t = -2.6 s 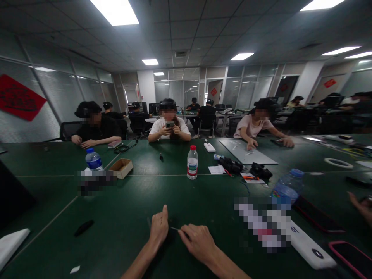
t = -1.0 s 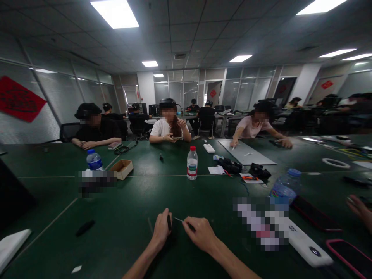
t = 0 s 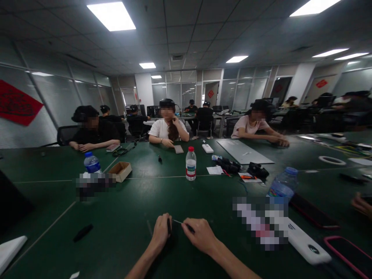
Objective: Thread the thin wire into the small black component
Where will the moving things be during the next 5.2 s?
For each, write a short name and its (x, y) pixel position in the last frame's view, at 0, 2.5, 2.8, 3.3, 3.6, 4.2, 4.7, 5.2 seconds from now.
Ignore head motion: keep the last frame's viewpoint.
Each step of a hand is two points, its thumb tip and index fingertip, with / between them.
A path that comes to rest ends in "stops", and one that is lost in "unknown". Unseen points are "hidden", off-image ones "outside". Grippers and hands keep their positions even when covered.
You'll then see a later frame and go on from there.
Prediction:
thin wire-like metal tool with black handle: (183, 223) (183, 228) (184, 231) (182, 235) (182, 233) (180, 237) (181, 238) (182, 240)
right hand: (183, 224)/(183, 229) (185, 231)/(184, 232) (184, 233)/(185, 235) (184, 236)/(187, 236) (184, 234)/(187, 235) (183, 237)/(186, 237) (182, 240)/(187, 239) (182, 241)/(186, 240)

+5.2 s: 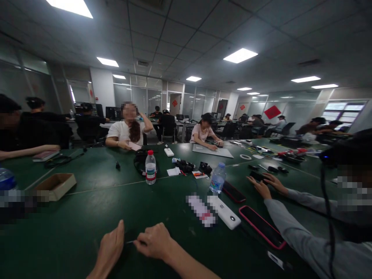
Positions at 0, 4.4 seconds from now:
left hand: (121, 225)/(124, 234) (121, 217)/(126, 234)
right hand: (136, 242)/(141, 240) (138, 235)/(141, 238)

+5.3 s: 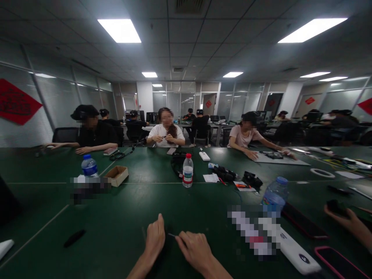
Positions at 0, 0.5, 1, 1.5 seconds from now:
thin wire-like metal tool with black handle: (177, 237) (176, 238) (184, 223) (188, 220)
left hand: (162, 216)/(166, 227) (165, 216)/(163, 231) (173, 225)/(169, 239) (162, 211)/(163, 230)
right hand: (179, 236)/(181, 241) (177, 238)/(179, 244) (182, 225)/(182, 234) (189, 221)/(186, 230)

